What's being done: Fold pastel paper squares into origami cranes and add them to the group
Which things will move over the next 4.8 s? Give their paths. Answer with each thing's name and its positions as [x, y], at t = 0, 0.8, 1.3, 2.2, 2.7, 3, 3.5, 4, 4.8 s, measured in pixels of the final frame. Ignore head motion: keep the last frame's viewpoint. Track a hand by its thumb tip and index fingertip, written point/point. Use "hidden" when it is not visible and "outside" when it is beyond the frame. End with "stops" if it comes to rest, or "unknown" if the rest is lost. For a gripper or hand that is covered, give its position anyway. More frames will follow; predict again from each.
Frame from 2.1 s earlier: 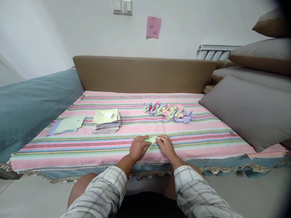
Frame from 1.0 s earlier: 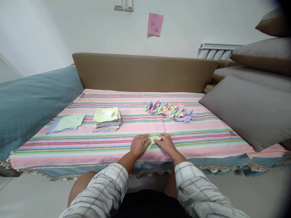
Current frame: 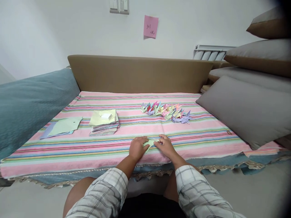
light green origami paper: [151, 143] [151, 143] [150, 142] [148, 145] [151, 144] [150, 143] [150, 143] [150, 143] [145, 144]
left hand: [148, 145]/[149, 141] [149, 145]/[150, 140] [147, 147]/[152, 147] [147, 151]/[151, 148] [145, 148]/[152, 147] [145, 147]/[152, 147] [145, 148]/[152, 147] [144, 149]/[151, 147] [142, 145]/[141, 146]
right hand: [154, 142]/[157, 145] [155, 141]/[157, 144] [155, 142]/[157, 144] [156, 144]/[156, 147] [158, 142]/[158, 146] [155, 143]/[156, 143] [158, 141]/[158, 146] [155, 158]/[148, 150] [150, 154]/[146, 148]

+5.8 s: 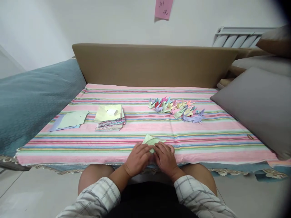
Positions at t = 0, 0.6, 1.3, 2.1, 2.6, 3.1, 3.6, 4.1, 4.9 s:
light green origami paper: [151, 142] [153, 141] [153, 140] [153, 139] [152, 138] [153, 135] [153, 136] stops
left hand: [147, 156]/[152, 155] [151, 158]/[157, 149] [152, 159]/[157, 147] [153, 147]/[155, 144] [151, 142]/[154, 138] [147, 138]/[150, 140] [152, 143]/[151, 143] [149, 140]/[147, 142] [149, 141]/[145, 142]
right hand: [155, 152]/[152, 147] [158, 153]/[156, 145] [162, 148]/[165, 141] [162, 137]/[158, 133] [157, 141]/[154, 135] [158, 144]/[155, 141] [154, 144]/[154, 143] [154, 139]/[154, 141] [153, 138]/[154, 139]

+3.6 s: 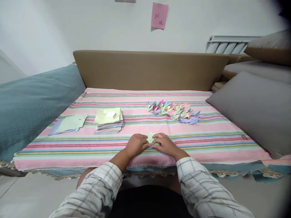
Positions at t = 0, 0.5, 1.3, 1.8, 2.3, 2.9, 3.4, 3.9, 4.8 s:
left hand: [151, 145]/[149, 145] [148, 142]/[146, 144] [147, 143]/[144, 145] [144, 143]/[142, 142] [151, 155]/[154, 144] stops
right hand: [153, 146]/[152, 145] [152, 141]/[153, 144] [152, 140]/[153, 141] [152, 141]/[153, 142] [153, 141]/[153, 141] [158, 139]/[158, 140] [155, 151]/[153, 142] [160, 146]/[161, 138] [152, 156]/[151, 139]

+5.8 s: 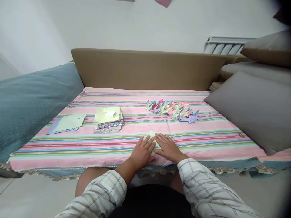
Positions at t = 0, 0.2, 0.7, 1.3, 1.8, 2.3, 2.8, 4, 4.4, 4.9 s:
light green origami paper: [152, 138] [152, 138] [152, 138] [149, 137] [154, 128] [151, 134] [147, 138] [148, 138] [149, 138] [151, 136]
left hand: [156, 159]/[156, 144] [154, 158]/[154, 144] [148, 147]/[149, 142] [147, 140]/[149, 139] [146, 132]/[144, 127] [149, 133]/[146, 130] [137, 138]/[141, 133] [146, 136]/[146, 136] [148, 138]/[148, 136] [152, 140]/[152, 134]
right hand: [155, 152]/[153, 137] [155, 152]/[153, 137] [155, 150]/[153, 137] [152, 144]/[149, 136] [156, 129]/[153, 127] [155, 131]/[156, 128] [154, 137]/[151, 136] [153, 140]/[150, 135] [153, 140]/[150, 135] [153, 139]/[152, 138]

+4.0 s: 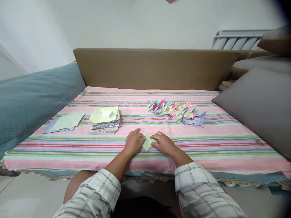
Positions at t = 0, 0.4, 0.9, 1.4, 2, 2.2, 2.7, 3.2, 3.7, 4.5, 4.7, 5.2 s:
light green origami paper: [147, 142] [148, 141] [150, 140] [149, 140] [150, 139] [150, 139] [154, 137] [151, 139] stops
left hand: [144, 139]/[145, 139] [146, 141]/[147, 139] [150, 144]/[151, 137] [150, 153]/[148, 146] [151, 146]/[151, 139] [151, 145]/[152, 138] [154, 142]/[155, 141] [150, 144]/[149, 142] [148, 142]/[146, 142] [149, 142]/[147, 142] [148, 143]/[146, 143] [147, 143]/[143, 144]
right hand: [152, 143]/[149, 138] [152, 144]/[149, 138] [152, 143]/[152, 141] [153, 143]/[151, 141] [153, 143]/[151, 141] [154, 142]/[152, 141] [158, 131]/[155, 133] [156, 138]/[155, 136] [154, 136]/[153, 132] [156, 146]/[153, 144] [154, 145]/[154, 146] [155, 141]/[158, 144]

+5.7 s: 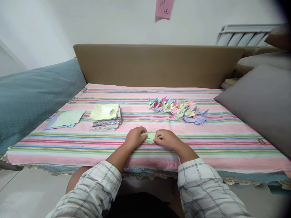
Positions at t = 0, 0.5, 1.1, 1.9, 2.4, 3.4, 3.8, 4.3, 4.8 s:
light green origami paper: [150, 137] [150, 137] [154, 138] stops
left hand: [146, 135]/[146, 132] [151, 139]/[151, 130] [155, 141]/[156, 135] stops
right hand: [155, 139]/[156, 141] [155, 140]/[155, 142] [159, 137]/[162, 142] [160, 137]/[159, 134] [160, 136]/[159, 137] [162, 137]/[163, 140] [162, 137]/[161, 138] [158, 133]/[163, 140] [158, 134]/[162, 139]

